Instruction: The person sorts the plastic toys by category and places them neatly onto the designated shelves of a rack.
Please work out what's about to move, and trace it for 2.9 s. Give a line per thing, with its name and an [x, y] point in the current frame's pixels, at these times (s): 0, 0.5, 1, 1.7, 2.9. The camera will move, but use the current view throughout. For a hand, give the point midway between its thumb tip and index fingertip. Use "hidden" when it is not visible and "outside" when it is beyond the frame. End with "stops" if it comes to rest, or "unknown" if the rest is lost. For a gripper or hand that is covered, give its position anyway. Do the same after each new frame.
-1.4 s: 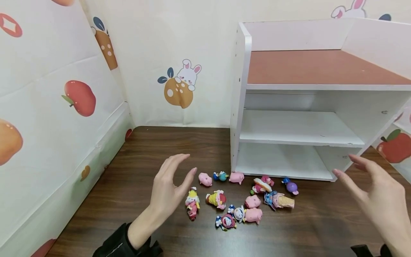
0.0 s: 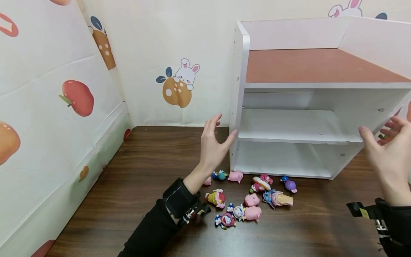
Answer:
white shelf rack: [299, 110] [299, 110] [297, 109] [296, 109] [267, 109]
left hand: [230, 122] [237, 114] [239, 113] [238, 114] [209, 116]
right hand: [383, 122] [373, 118] [377, 119] [378, 119] [338, 121]

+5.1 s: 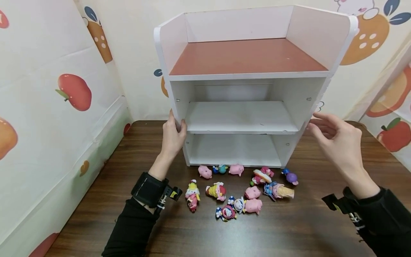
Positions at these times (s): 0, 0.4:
right hand: [314, 120] [301, 140]

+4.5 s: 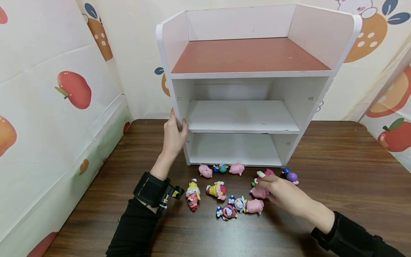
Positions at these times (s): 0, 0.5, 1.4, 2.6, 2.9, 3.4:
pink toy pig: [259, 192] [259, 190] [259, 191] [274, 169] [288, 149] [303, 117]
right hand: [260, 195] [258, 194] [258, 194] [272, 173] [288, 156] [300, 126]

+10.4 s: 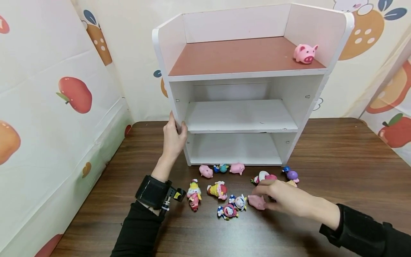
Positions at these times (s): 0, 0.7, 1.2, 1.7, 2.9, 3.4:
pink toy pig: [257, 202] [259, 202] [258, 201] [258, 201] [268, 167] hidden
right hand: [259, 203] [259, 208] [258, 206] [256, 208] [263, 172] unknown

